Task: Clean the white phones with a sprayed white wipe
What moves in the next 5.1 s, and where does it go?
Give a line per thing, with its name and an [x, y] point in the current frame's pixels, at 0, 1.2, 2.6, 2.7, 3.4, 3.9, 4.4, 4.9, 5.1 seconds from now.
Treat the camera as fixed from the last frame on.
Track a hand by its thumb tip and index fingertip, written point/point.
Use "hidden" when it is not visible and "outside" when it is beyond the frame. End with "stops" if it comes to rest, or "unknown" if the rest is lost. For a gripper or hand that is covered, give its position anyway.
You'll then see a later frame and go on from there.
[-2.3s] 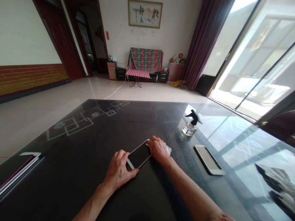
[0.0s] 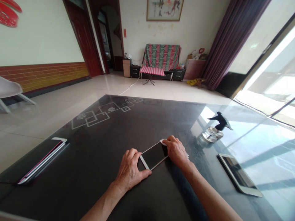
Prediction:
white wipe: [187, 155] [186, 154] [169, 144] [167, 142] [173, 148] [168, 144] [175, 149] [199, 159] [174, 157]
left hand: [149, 171]/[143, 156] [148, 170]/[143, 156] [143, 168]/[145, 151] [143, 168]/[145, 151] [142, 169]/[145, 151] [144, 166]/[145, 150] [144, 167]/[145, 151] [145, 168]/[145, 153] [146, 169]/[145, 154]
right hand: [168, 144]/[162, 145] [166, 146]/[159, 146] [171, 144]/[167, 146] [170, 142]/[165, 145] [176, 151]/[171, 151] [171, 144]/[166, 145] [177, 151]/[172, 152] [175, 150]/[172, 154] [176, 155]/[172, 159]

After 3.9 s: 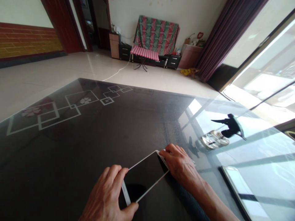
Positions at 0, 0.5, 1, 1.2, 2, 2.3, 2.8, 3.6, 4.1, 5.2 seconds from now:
white wipe: [162, 157] [171, 164] [205, 185] [169, 177] [193, 189] [205, 194] [196, 182] [203, 186] [202, 198] [188, 218]
left hand: [126, 194]/[129, 170] [127, 195]/[129, 171] [129, 196]/[129, 174] [129, 198]/[129, 176] [131, 198]/[130, 176] [131, 199]/[130, 176] [131, 198]/[129, 176] [131, 199]/[130, 178] [131, 199]/[129, 182] [130, 197]/[130, 177]
right hand: [165, 156]/[159, 157] [174, 168]/[167, 168] [172, 166]/[167, 171] [172, 175]/[167, 179] [168, 163]/[167, 168] [169, 163]/[166, 165] [163, 161]/[163, 168] [166, 162]/[167, 170] [167, 164]/[167, 172] [172, 169]/[168, 170]

